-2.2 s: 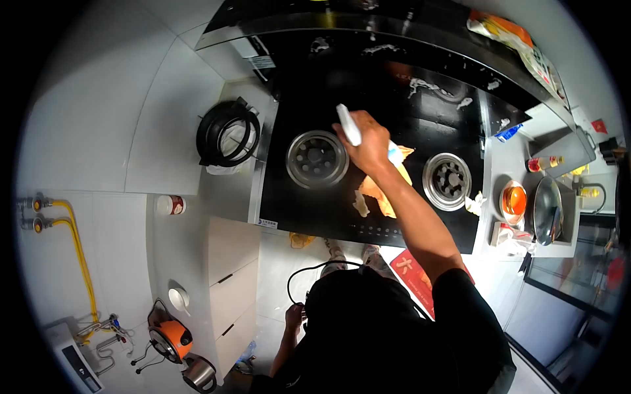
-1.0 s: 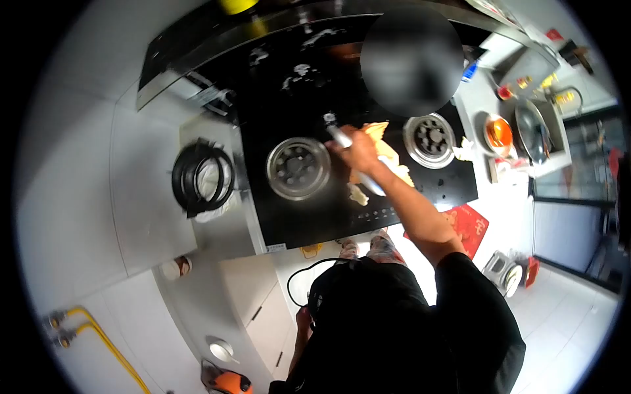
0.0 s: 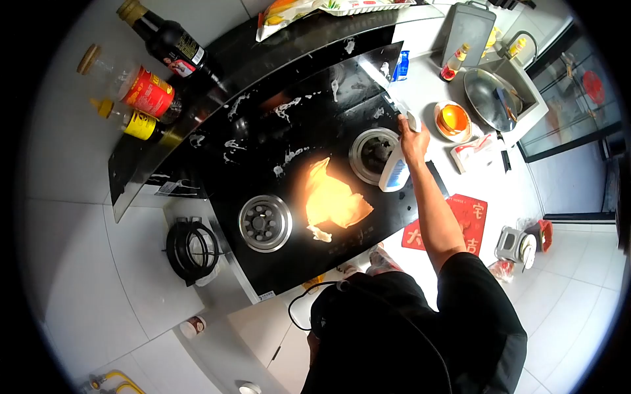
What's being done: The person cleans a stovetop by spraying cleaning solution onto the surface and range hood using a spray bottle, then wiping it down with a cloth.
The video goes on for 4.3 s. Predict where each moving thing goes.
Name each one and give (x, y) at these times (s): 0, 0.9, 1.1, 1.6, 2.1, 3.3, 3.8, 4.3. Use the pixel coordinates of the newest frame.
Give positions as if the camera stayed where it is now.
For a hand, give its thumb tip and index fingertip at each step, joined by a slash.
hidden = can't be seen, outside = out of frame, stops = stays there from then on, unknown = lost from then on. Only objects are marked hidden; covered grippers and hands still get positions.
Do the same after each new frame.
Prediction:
white spray bottle with blue label: (397, 164) (386, 135) (383, 146) (320, 201) (259, 298) (214, 303) stops
orange cleaning cloth: (332, 198) (332, 198) (332, 198) (332, 198) (332, 198) (341, 192) (355, 211) (335, 209)
crumpled stained tissue: (319, 233) (319, 233) (319, 233) (319, 233) (319, 233) (319, 233) (319, 233) (310, 248)
left hand: (318, 325)/(321, 324) (325, 323)/(329, 322) (324, 323)/(328, 322) (282, 314)/(283, 309) (274, 305)/(258, 301) (216, 308)/(209, 307) (301, 263)/(296, 251) (305, 254)/(301, 246)
right hand: (399, 116)/(404, 120) (384, 86)/(389, 91) (376, 103)/(380, 107) (299, 221)/(301, 199) (243, 330)/(228, 310) (344, 189)/(339, 189) (355, 218)/(357, 206) (335, 231)/(338, 224)

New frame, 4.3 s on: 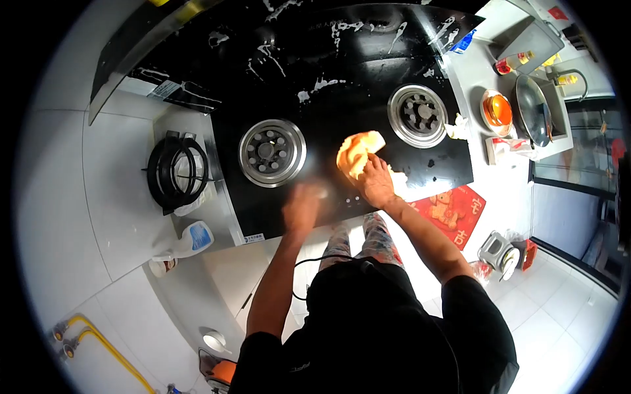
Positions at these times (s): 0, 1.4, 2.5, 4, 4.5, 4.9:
orange cleaning cloth: (362, 157) (362, 124) (340, 132) (364, 133) (382, 150) (375, 142)
crumpled stained tissue: (321, 193) (241, 217) stops
left hand: (314, 200)/(313, 189) (208, 247)/(215, 248) (207, 236)/(213, 242) (210, 233)/(212, 243) (209, 227)/(210, 242) (212, 228)/(211, 243)
right hand: (357, 180)/(361, 174) (392, 200)/(394, 184) (335, 143)/(340, 125) (368, 116)/(371, 113) (409, 118)/(395, 116) (400, 132)/(393, 137)

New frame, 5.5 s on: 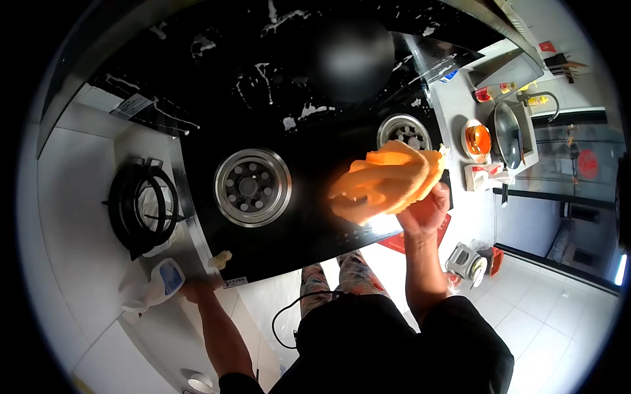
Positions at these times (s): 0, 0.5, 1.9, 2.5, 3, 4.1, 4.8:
white spray bottle with blue label: (161, 285) (161, 285) (161, 285) (163, 282) (284, 278) (486, 147) (454, 173)
orange cleaning cloth: (386, 181) (411, 197) (347, 171) stops
left hand: (182, 277)/(187, 283) (181, 273)/(182, 279) (214, 300)/(198, 311) (164, 282)/(154, 284) (291, 285)/(275, 280) (405, 255)/(400, 240) (389, 215)/(369, 201)
right hand: (441, 187)/(419, 157) (456, 253)/(464, 187) (359, 220)/(355, 202) (364, 248)/(359, 234) (317, 329)/(331, 280) (492, 131)/(490, 119) (464, 160)/(452, 148)

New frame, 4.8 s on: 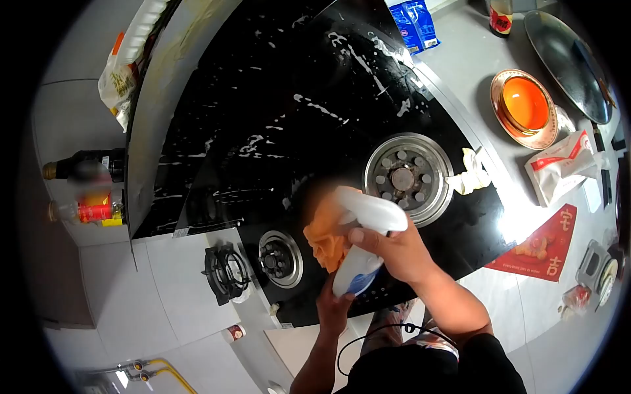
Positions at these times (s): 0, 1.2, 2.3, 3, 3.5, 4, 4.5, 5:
white spray bottle with blue label: (363, 251) (253, 118) (222, 190) (177, 266) (179, 278) (177, 282) (182, 278) (215, 263)
left hand: (352, 291)/(341, 272) (338, 294)/(331, 278) (315, 344)/(309, 333) (296, 353)/(291, 344) (295, 358)/(290, 350) (292, 357)/(289, 349) (291, 353)/(290, 345) (292, 340)/(291, 331)
right hand: (353, 233)/(347, 210) (285, 31)/(264, 23) (227, 127)/(212, 109) (145, 236)/(144, 223) (144, 251)/(148, 247) (147, 265)/(150, 259) (152, 260)/(155, 253) (178, 238)/(183, 223)

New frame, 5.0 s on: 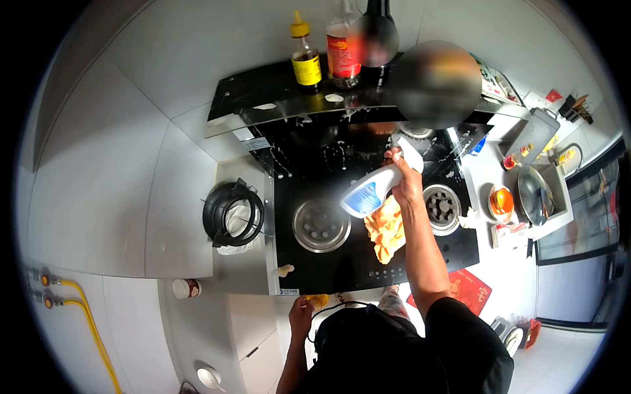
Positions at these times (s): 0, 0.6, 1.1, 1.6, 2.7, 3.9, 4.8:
white spray bottle with blue label: (376, 189) (296, 276) (256, 282) (224, 273) stops
orange cleaning cloth: (386, 228) (386, 228) (386, 228) (388, 224) (412, 211) (391, 231) (403, 185)
left hand: (310, 303)/(304, 296) (310, 286)/(294, 274) (269, 285)/(258, 281) (228, 272)/(220, 275) (251, 289)/(257, 289) (248, 285)/(253, 288) (236, 283)/(244, 278)
right hand: (395, 154)/(394, 148) (284, 287)/(283, 270) (271, 293)/(263, 265) (386, 241)/(387, 227) (429, 212)/(419, 209) (393, 226)/(391, 220) (415, 191)/(418, 174)

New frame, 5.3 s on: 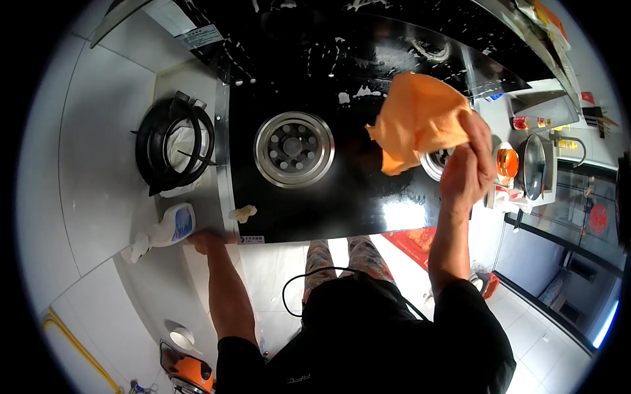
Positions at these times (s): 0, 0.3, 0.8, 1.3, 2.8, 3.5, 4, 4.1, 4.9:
orange cleaning cloth: (417, 119) (460, 159) (416, 134) (358, 123) (391, 147) (392, 130) (404, 131) (383, 120) (372, 117)
right hand: (465, 143)/(467, 114) (532, 190)/(539, 159) (470, 132)/(453, 111) (364, 122)/(364, 105) (384, 129)/(399, 110) (380, 104)/(391, 88) (400, 94)/(418, 86) (374, 96)/(386, 91) (360, 101)/(372, 85)

